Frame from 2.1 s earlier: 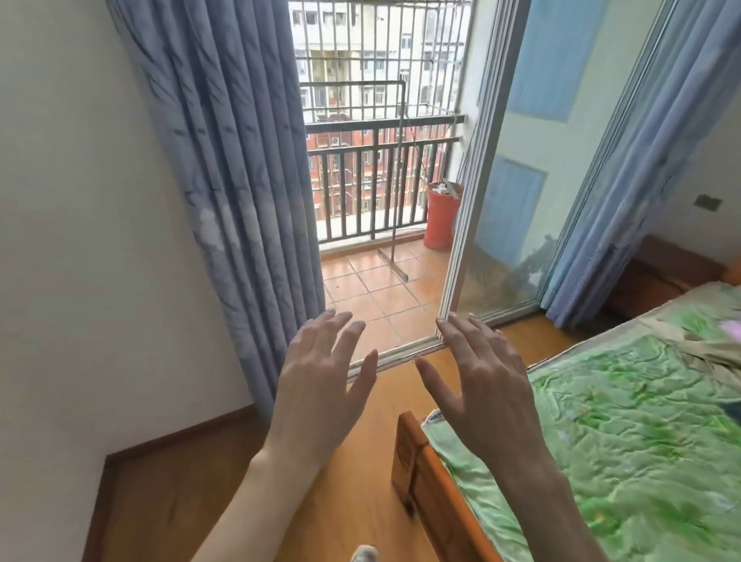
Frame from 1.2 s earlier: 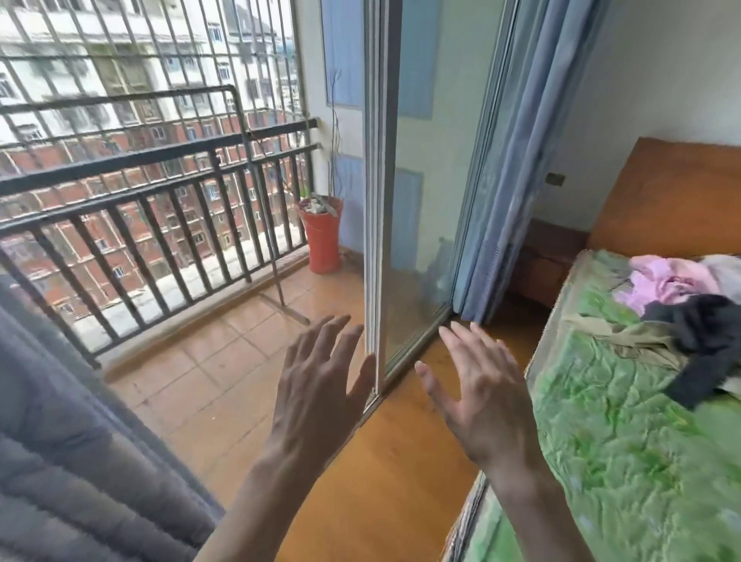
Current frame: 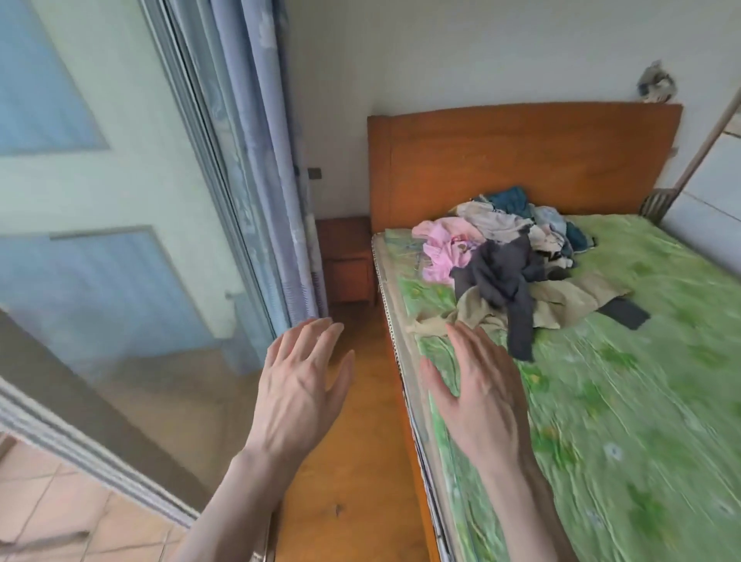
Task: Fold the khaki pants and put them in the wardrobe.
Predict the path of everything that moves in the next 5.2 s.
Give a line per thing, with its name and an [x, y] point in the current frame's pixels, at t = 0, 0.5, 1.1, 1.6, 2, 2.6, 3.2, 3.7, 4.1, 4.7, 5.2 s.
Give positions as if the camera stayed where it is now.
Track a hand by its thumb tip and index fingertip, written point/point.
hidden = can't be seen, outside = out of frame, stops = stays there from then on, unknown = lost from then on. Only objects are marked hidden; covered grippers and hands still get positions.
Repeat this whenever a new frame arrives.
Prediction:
khaki pants: [544, 305] [544, 305] [544, 305] [544, 305] [466, 299] [472, 264] [485, 191] [534, 144] [573, 127] [656, 109] [707, 153]
left hand: [346, 355]/[335, 328] [385, 261]/[382, 249] [399, 240]/[400, 236] [409, 292]/[411, 286] [417, 317]/[420, 310] [439, 277]/[447, 271] [489, 185]/[487, 185] [483, 200]/[498, 175] [510, 153]/[518, 142] [672, 38]/[662, 39] [728, 82]/[705, 96]
right hand: [426, 357]/[447, 320] [438, 273]/[461, 260] [422, 259]/[439, 248] [426, 306]/[435, 292] [428, 329]/[427, 314] [463, 267]/[464, 268] [503, 182]/[502, 178] [562, 98]/[563, 101] [653, 59]/[649, 74] outside outside

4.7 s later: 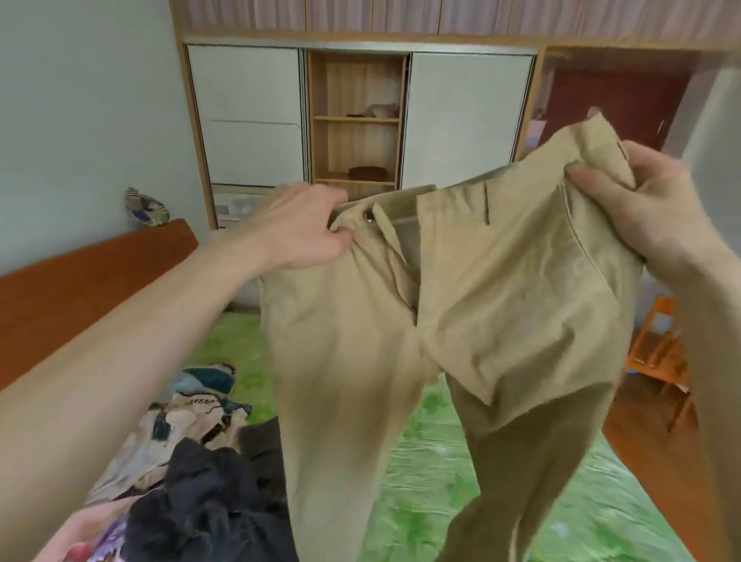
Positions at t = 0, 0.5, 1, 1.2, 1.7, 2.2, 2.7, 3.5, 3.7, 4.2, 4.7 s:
khaki pants: [446, 336] [500, 364] [487, 372] [477, 367] [443, 381] [438, 382] [460, 359] [450, 320] [451, 267] [464, 275] [440, 477]
left hand: [346, 232]/[333, 234] [439, 270]/[408, 281] [411, 272]/[390, 285] [416, 269]/[412, 290] [449, 256]/[455, 273] [415, 287]/[414, 273] [421, 244]/[413, 219] [434, 177]/[432, 170] [450, 99]/[444, 95] [446, 213]/[443, 209] [398, 536]/[409, 518]
right hand: [572, 157]/[574, 168] [618, 218]/[620, 211] [602, 240]/[601, 259] [575, 247]/[579, 266] [489, 274]/[454, 288] [495, 289]/[516, 268] [502, 225]/[508, 221] [493, 186]/[505, 184] [513, 110]/[515, 115] [509, 235]/[520, 237] [468, 558]/[456, 538]

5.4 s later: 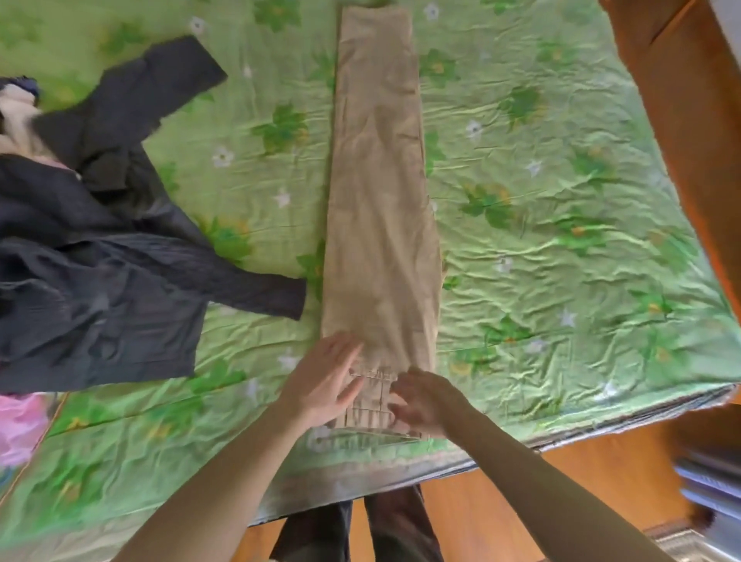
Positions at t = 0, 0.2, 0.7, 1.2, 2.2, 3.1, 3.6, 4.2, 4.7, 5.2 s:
khaki pants: [380, 238] [379, 242] [381, 272] [382, 269] [382, 239] [382, 233] [380, 277] [379, 249] stops
left hand: [364, 372]/[359, 339] [375, 339]/[367, 305] [349, 356]/[365, 329] [327, 365]/[361, 343] [345, 295]/[335, 310] [360, 340]/[367, 292] [360, 381]/[376, 349] [336, 298]/[341, 289] [331, 295]/[316, 274] [356, 343]/[353, 283]
right hand: [393, 402]/[396, 391] [386, 346]/[383, 320] [397, 356]/[387, 327] [429, 371]/[396, 347] [434, 306]/[437, 325] [417, 349]/[409, 295] [435, 397]/[419, 360] [432, 286]/[433, 301] [398, 306]/[409, 275] [395, 308]/[410, 272]

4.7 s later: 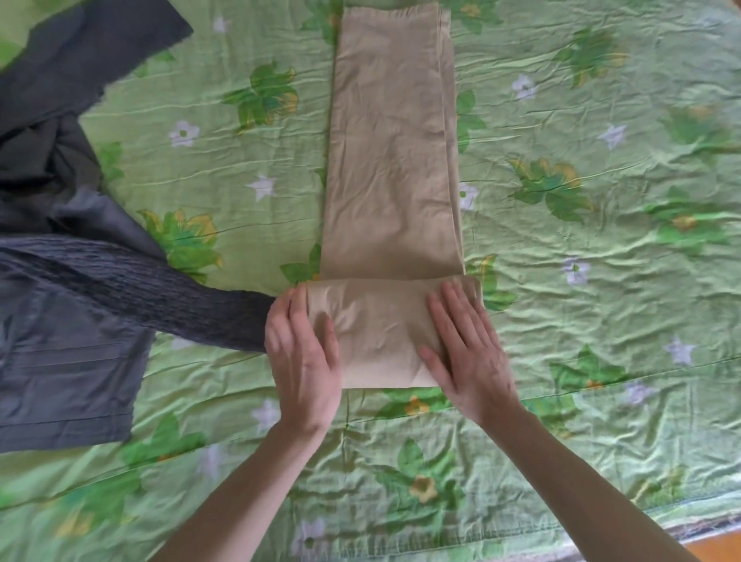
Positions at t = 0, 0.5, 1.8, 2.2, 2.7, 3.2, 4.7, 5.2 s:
khaki pants: [391, 249] [392, 247] [402, 294] [397, 273] [397, 267] [397, 276] [391, 292] [406, 327]
left hand: [325, 321]/[303, 290] [364, 388]/[359, 302] [328, 312]/[330, 323] [330, 271]/[328, 302] [406, 369]/[368, 292] [360, 403]/[364, 334] [376, 384]/[371, 292] [390, 405]/[380, 353]
right hand: [427, 339]/[441, 291] [420, 340]/[442, 286] [513, 300]/[502, 306] [489, 263]/[491, 258] [433, 306]/[454, 269] [447, 392]/[443, 304] [413, 342]/[444, 278] [467, 406]/[456, 333]

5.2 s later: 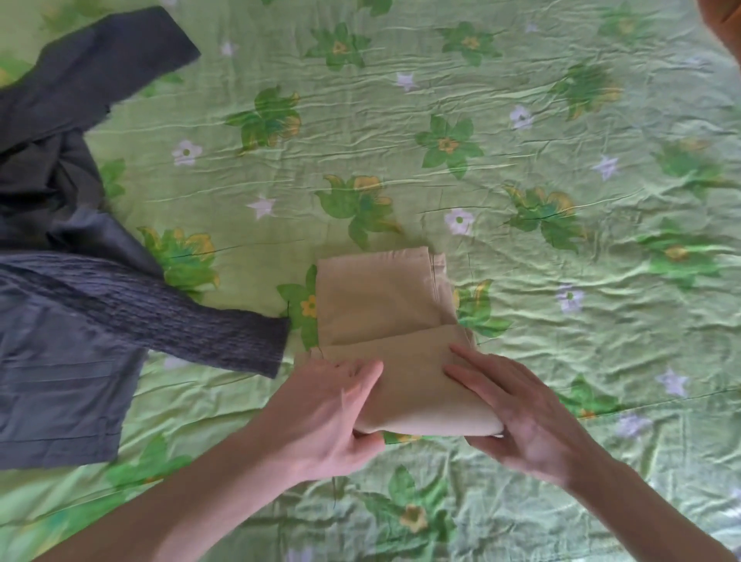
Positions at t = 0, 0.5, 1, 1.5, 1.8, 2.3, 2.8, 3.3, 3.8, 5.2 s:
khaki pants: [399, 353] [390, 342] [379, 322] [376, 326] [394, 314] hidden hidden hidden hidden hidden
left hand: [381, 434]/[373, 379] [336, 318]/[300, 307] [350, 304]/[298, 304] [348, 313]/[333, 305] [356, 300]/[333, 288] unknown
right hand: [459, 435]/[450, 361] [457, 317]/[488, 289] [441, 286]/[457, 258] [440, 272]/[439, 265] [479, 240]/[461, 234] unknown

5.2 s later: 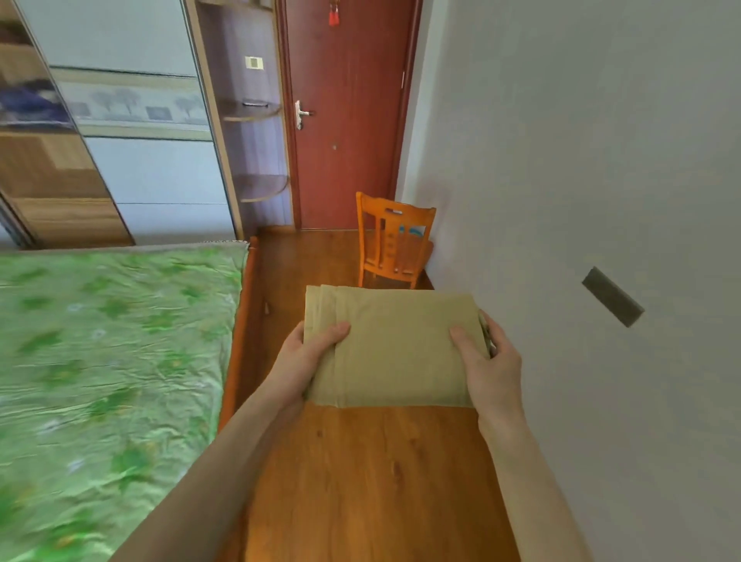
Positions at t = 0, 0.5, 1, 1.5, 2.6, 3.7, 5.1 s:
khaki pants: [394, 346] [315, 253] [284, 179] [279, 148] [220, 100] [151, 95] outside
left hand: [351, 325]/[335, 317] [282, 239]/[265, 241] [258, 164]/[248, 176] [258, 133]/[252, 142] [202, 96]/[195, 104] [141, 90]/[131, 98] outside
right hand: [457, 323]/[476, 303] [357, 227]/[371, 217] [315, 159]/[326, 152] [303, 133]/[311, 128] [230, 88]/[231, 78] [152, 81]/[146, 79] [3, 66]/[4, 63]

